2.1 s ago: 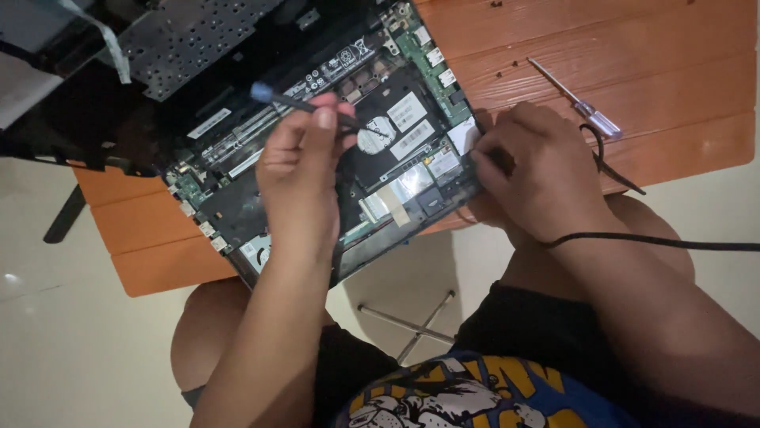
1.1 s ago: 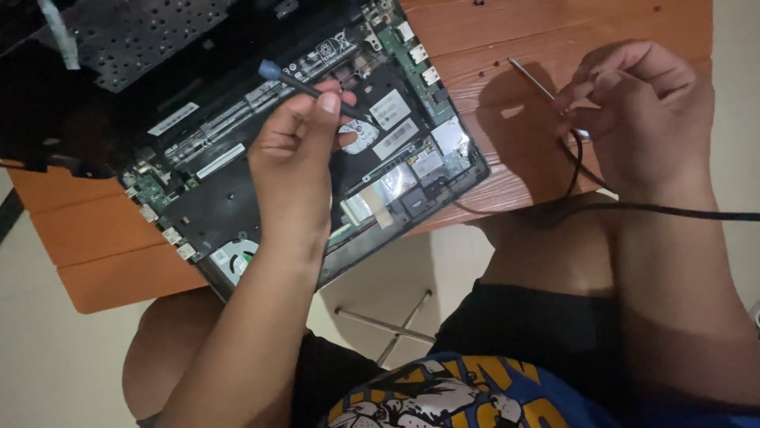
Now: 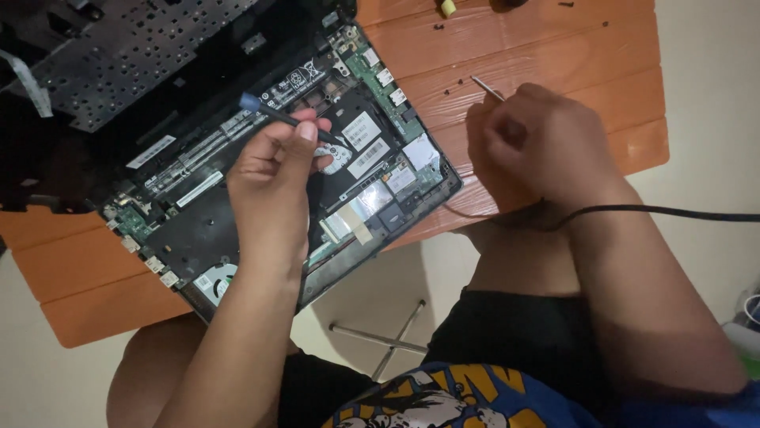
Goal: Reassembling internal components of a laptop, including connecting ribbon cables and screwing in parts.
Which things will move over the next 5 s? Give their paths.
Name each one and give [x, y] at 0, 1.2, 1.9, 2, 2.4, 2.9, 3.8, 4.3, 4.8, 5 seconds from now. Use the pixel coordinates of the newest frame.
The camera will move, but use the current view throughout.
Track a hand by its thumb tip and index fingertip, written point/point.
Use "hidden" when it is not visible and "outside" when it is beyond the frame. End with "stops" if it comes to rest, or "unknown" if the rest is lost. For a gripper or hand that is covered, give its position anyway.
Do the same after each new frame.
black precision screwdriver with blue cap: [294, 122] [303, 121] [455, 76] [458, 75] [439, 100] [421, 114] [419, 138] [414, 140] [406, 149] [413, 141]
left hand: [309, 127]/[310, 133] [319, 126]/[321, 146] [376, 194]/[376, 172] [376, 197]/[378, 174] [382, 191]/[390, 166] [389, 195]/[385, 164] [406, 157]/[422, 144] [418, 149]/[419, 139] [413, 152]/[406, 158] [418, 142]/[401, 153]
right hand: [495, 130]/[500, 138] [503, 33]/[503, 39] [461, 48]/[466, 57] [472, 40]/[482, 47] [442, 81]/[450, 82] [429, 102]/[430, 96] [412, 147]/[440, 141] [405, 152]/[419, 139] [402, 158]/[412, 150] [403, 154]/[407, 135]

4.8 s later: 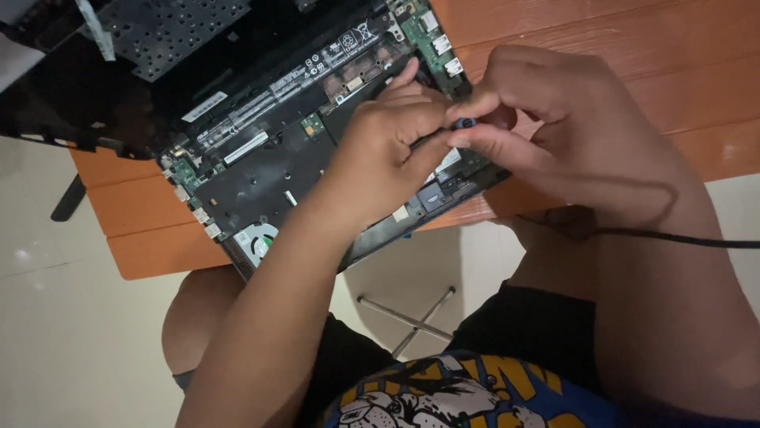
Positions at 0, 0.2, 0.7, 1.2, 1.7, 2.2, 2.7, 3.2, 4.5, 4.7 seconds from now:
black precision screwdriver with blue cap: [457, 128] [466, 121] [465, 117] [472, 111] [460, 119] [467, 114] [465, 118] [467, 113] [461, 95] [488, 77]
left hand: [465, 132]/[455, 139] [471, 122]/[451, 132] [473, 122]/[443, 130] [468, 136]/[456, 134] [469, 125]/[436, 142] [468, 127]/[462, 133] [464, 124]/[445, 145] [464, 136]/[486, 94] [461, 123]/[457, 97] [438, 91]/[448, 78]
right hand: [451, 138]/[464, 131] [453, 134]/[460, 114] [456, 129]/[460, 114] [466, 114]/[473, 107] [449, 131]/[455, 121] [460, 120]/[473, 113] [453, 131]/[473, 115] [456, 124]/[474, 111] [456, 94]/[467, 89] [497, 57]/[505, 51]

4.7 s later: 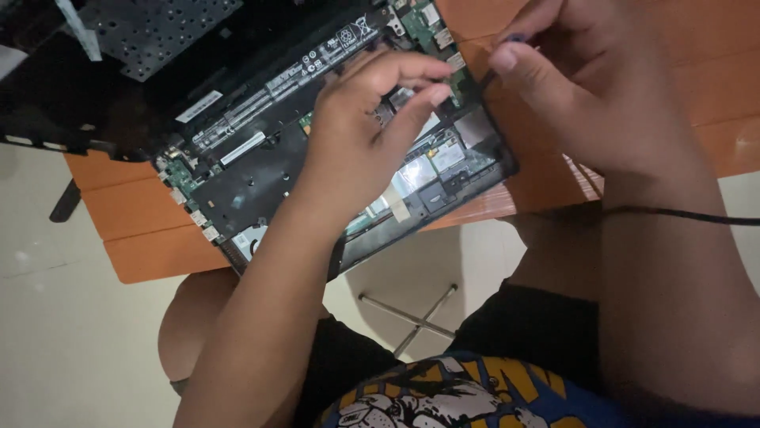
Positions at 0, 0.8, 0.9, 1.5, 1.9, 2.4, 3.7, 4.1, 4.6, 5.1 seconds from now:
black precision screwdriver with blue cap: [490, 74] [488, 85] [505, 72] [474, 71] [474, 59] [453, 112] [438, 136] [542, 43] outside outside
left hand: [439, 89]/[449, 75] [435, 153]/[427, 121] [433, 150]/[430, 115] [404, 143]/[391, 116] [389, 129]/[375, 108] [403, 162]/[397, 153] [380, 152]/[383, 146] [402, 139]/[387, 88] [412, 179]/[388, 118] [417, 179]/[387, 125]
right hand: [500, 53]/[508, 46] [545, 67]/[546, 35] [582, 42]/[559, 14] [561, 17]/[541, 54] outside/[536, 35] [450, 76]/[438, 85] [449, 131]/[437, 145] [548, 26]/[525, 42] outside outside

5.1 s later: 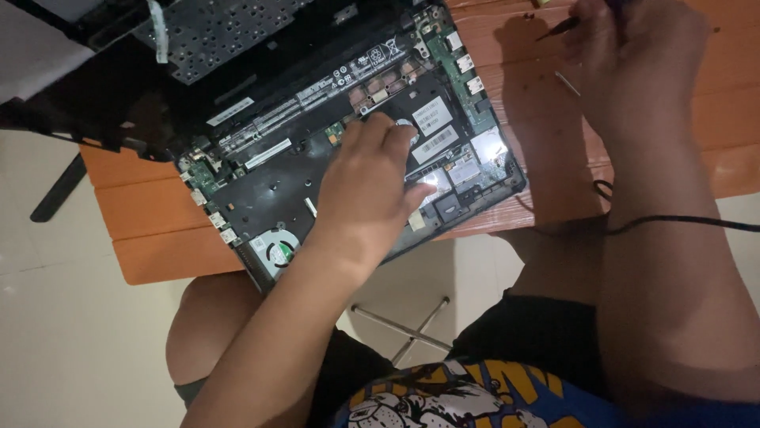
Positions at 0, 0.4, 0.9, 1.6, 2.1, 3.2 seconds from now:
black precision screwdriver with blue cap: [579, 18] [579, 17] [525, 122] [503, 139] [508, 139] [500, 136]
left hand: [432, 189]/[407, 137] [431, 190]/[407, 137] [430, 194]/[411, 137] [433, 196]/[411, 133] [523, 148]/[543, 115] [524, 141]/[523, 116]
right hand: [600, 5]/[576, 32] outside/[582, 20] [525, 119]/[516, 121] [500, 145]/[488, 144] [496, 143]/[518, 140] [498, 135]/[489, 129]

